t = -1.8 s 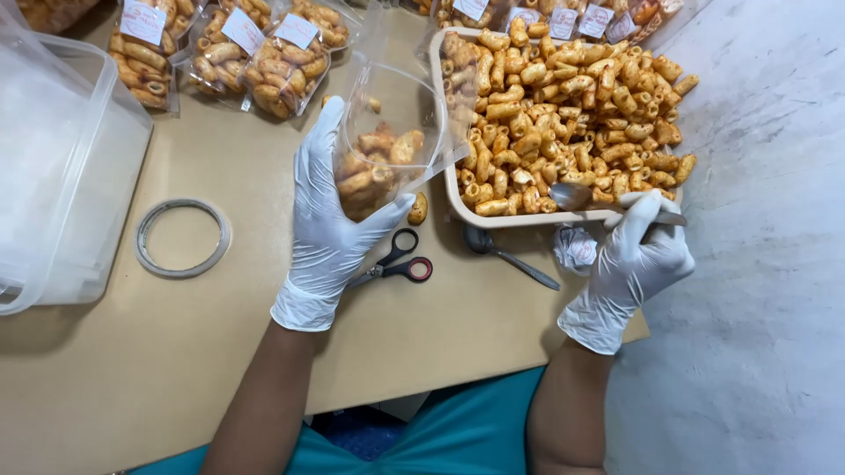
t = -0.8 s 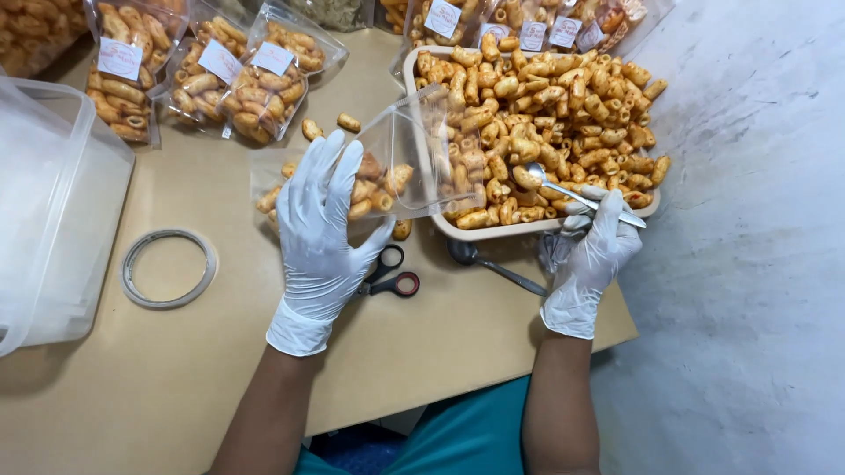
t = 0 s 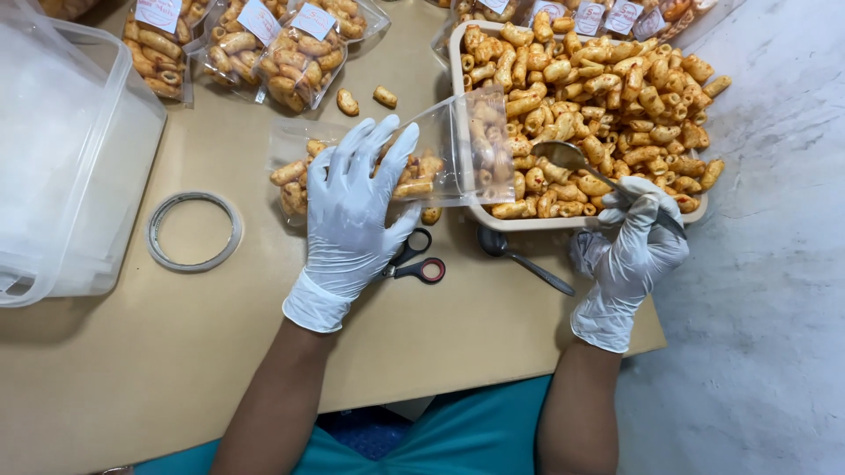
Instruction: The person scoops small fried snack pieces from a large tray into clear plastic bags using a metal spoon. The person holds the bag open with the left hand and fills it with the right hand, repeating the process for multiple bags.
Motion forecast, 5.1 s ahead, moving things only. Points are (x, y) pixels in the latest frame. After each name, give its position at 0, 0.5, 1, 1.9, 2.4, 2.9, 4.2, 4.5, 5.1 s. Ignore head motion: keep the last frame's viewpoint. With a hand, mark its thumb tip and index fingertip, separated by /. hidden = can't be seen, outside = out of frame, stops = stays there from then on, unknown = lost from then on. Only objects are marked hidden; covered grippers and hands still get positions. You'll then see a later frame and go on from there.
shiny metal spoon: (605, 179) (584, 174) (593, 185) (483, 167) (617, 212) (631, 198) (589, 175) (592, 180) (588, 174)
right hand: (650, 196)/(628, 187) (633, 168)/(601, 170) (644, 178)/(607, 178) (529, 151)/(509, 159) (669, 204)/(635, 204) (694, 201)/(655, 202) (633, 179)/(603, 172) (630, 176)/(602, 175) (636, 159)/(597, 168)

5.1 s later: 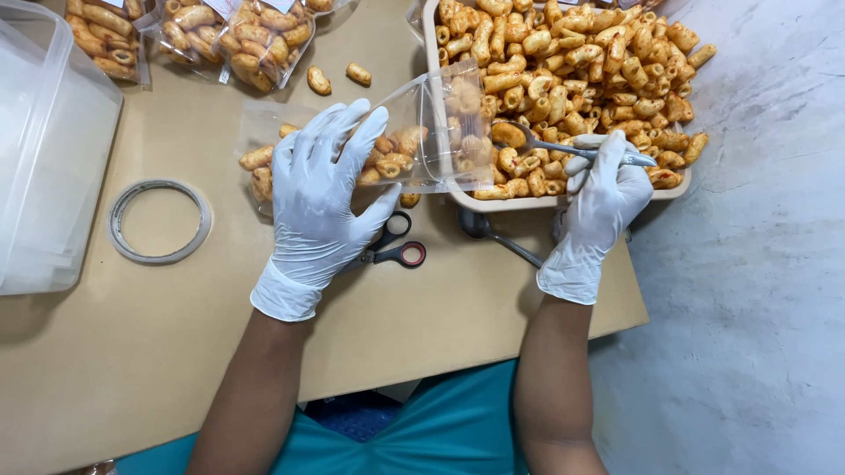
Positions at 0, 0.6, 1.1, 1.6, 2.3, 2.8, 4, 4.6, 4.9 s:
shiny metal spoon: (570, 149) (567, 154) (665, 168) (561, 182) (614, 187) (600, 172) (597, 169) (592, 158) (548, 166)
left hand: (395, 178)/(382, 115) (399, 182)/(383, 116) (392, 176)/(333, 101) (395, 169)/(361, 107) (391, 175)/(378, 111) (387, 175)/(375, 111) (394, 176)/(377, 111) (394, 176)/(377, 111) (386, 169)/(364, 106)
right hand: (619, 132)/(580, 142) (627, 145)/(584, 146) (759, 219)/(697, 199) (562, 169)/(548, 166) (667, 162)/(618, 176) (642, 154)/(600, 162) (644, 155)/(605, 157) (637, 170)/(612, 160) (573, 163)/(558, 154)

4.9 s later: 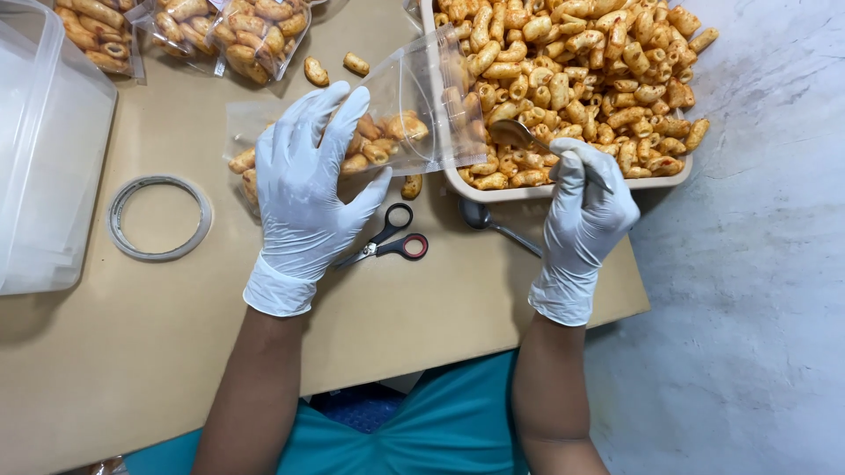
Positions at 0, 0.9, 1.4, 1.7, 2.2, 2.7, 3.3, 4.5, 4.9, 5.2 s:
clear plastic zip bag of fried snacks: (359, 129) (360, 134) (361, 137) (362, 138) (363, 138) (360, 142) (339, 101) (354, 146) stops
shiny metal spoon: (551, 154) (550, 142) (557, 148) (541, 140) (566, 142) (501, 144) (579, 137) (543, 135) stops
left hand: (386, 160)/(363, 96) (393, 164)/(373, 99) (394, 168)/(373, 102) (394, 168)/(374, 103) (393, 171)/(374, 101) (393, 176)/(370, 97) (373, 154)/(285, 73) (390, 181)/(376, 98) stops
right hand: (575, 150)/(560, 142) (596, 125)/(559, 135) (608, 131)/(569, 140) (591, 124)/(554, 134) (620, 132)/(580, 135) (546, 154)/(526, 141) (639, 144)/(609, 135) (593, 122)/(555, 130) stops

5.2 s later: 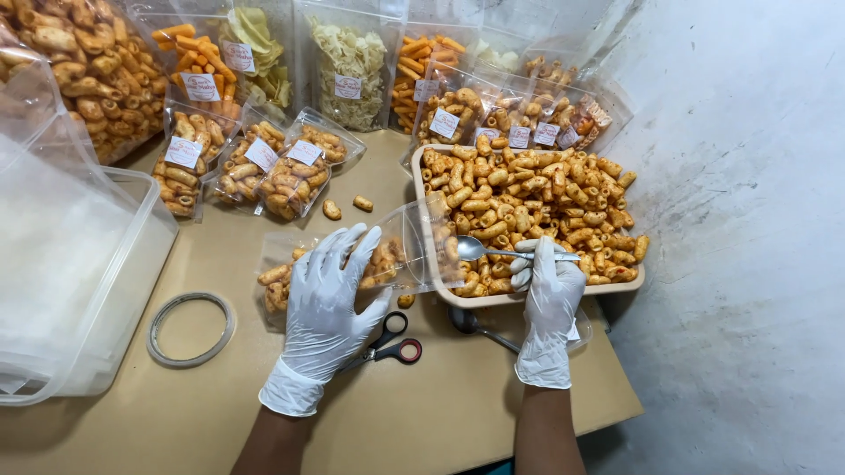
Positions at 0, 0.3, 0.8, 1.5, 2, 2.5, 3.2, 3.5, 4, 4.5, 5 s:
shiny metal spoon: (512, 253) (527, 255) (489, 267) (538, 265) (501, 272) (503, 282) (535, 267) (510, 273) (536, 270) (555, 272) (481, 274)
left hand: (387, 291)/(380, 231) (386, 290)/(379, 231) (394, 295)/(387, 235) (380, 285)/(368, 232) (383, 286)/(369, 231) (386, 284)/(368, 229) (376, 278)/(365, 226) (381, 284)/(377, 230) (394, 294)/(380, 227) stops
right hand: (547, 238)/(520, 246) (564, 240)/(537, 246) (521, 258)/(502, 261) (601, 287)/(572, 274) (499, 270)/(495, 268) (518, 273)/(509, 276) (565, 261)/(543, 265) (528, 258)/(506, 269) (574, 255)/(544, 262) (597, 263)/(565, 267) (517, 277)/(499, 273)

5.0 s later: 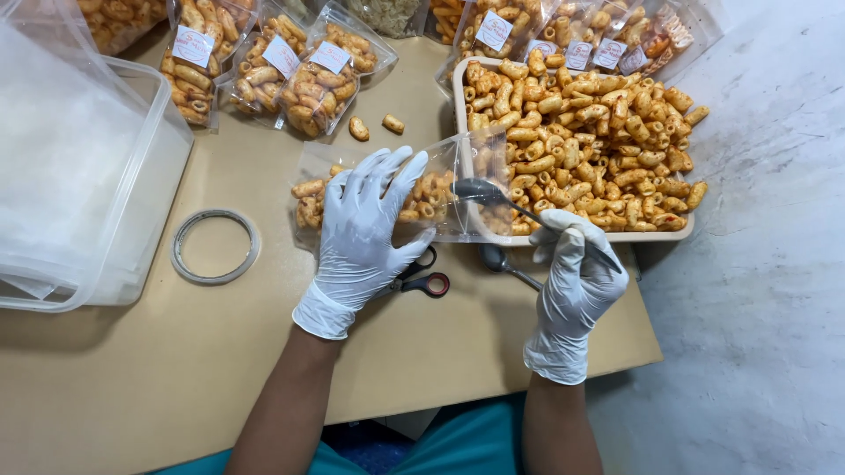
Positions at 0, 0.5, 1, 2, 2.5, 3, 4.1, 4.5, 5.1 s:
shiny metal spoon: (531, 215) (521, 219) (629, 215) (605, 212) (572, 207) (567, 214) (598, 213) (621, 214) (590, 208)
right hand: (573, 222)/(550, 215) (545, 223)/(529, 219) (672, 208)/(642, 216) (654, 212)/(620, 212) (601, 202)/(581, 205) (600, 197)/(568, 205) (658, 212)/(620, 209) (688, 230)/(648, 212) (632, 202)/(594, 205)

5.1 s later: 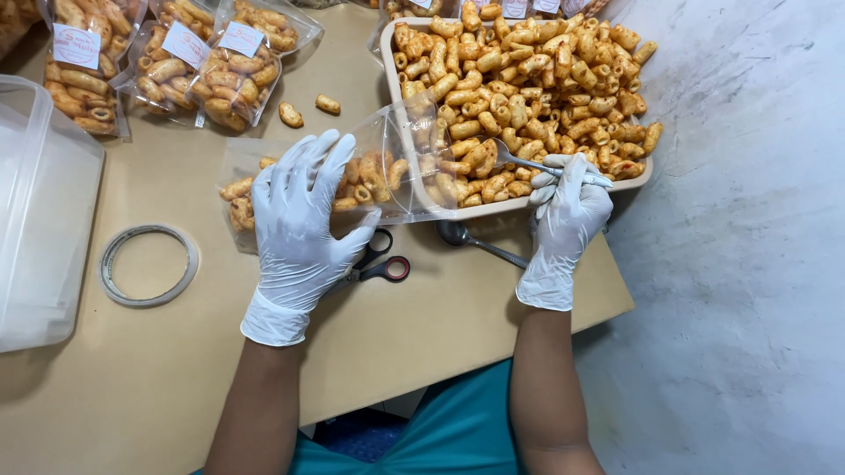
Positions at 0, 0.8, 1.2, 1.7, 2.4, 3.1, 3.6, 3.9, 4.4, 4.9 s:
clear plastic zip bag of fried snacks: (341, 178) (347, 178) (348, 177) (348, 176) (343, 179) (302, 160) (322, 150) (293, 142) (313, 131) (337, 155)
shiny metal spoon: (541, 168) (557, 154) (561, 155) (554, 169) (476, 184) (472, 178) (440, 191) (483, 179) (519, 178) (513, 175)
left hand: (373, 204)/(349, 142) (379, 205)/(354, 142) (380, 207)/(355, 142) (380, 206)/(354, 144) (376, 207)/(351, 143) (322, 200)/(241, 119) (370, 206)/(248, 123) (333, 184)/(212, 121) (339, 178)/(247, 122) (351, 175)/(298, 133)
right hand: (582, 155)/(545, 163) (590, 161)/(570, 156) (593, 160)/(574, 157) (593, 156)/(560, 163) (516, 189)/(499, 181) (530, 183)/(500, 175) (481, 204)/(466, 193) (529, 189)/(509, 179) (558, 168)/(534, 168) (549, 158)/(520, 166)

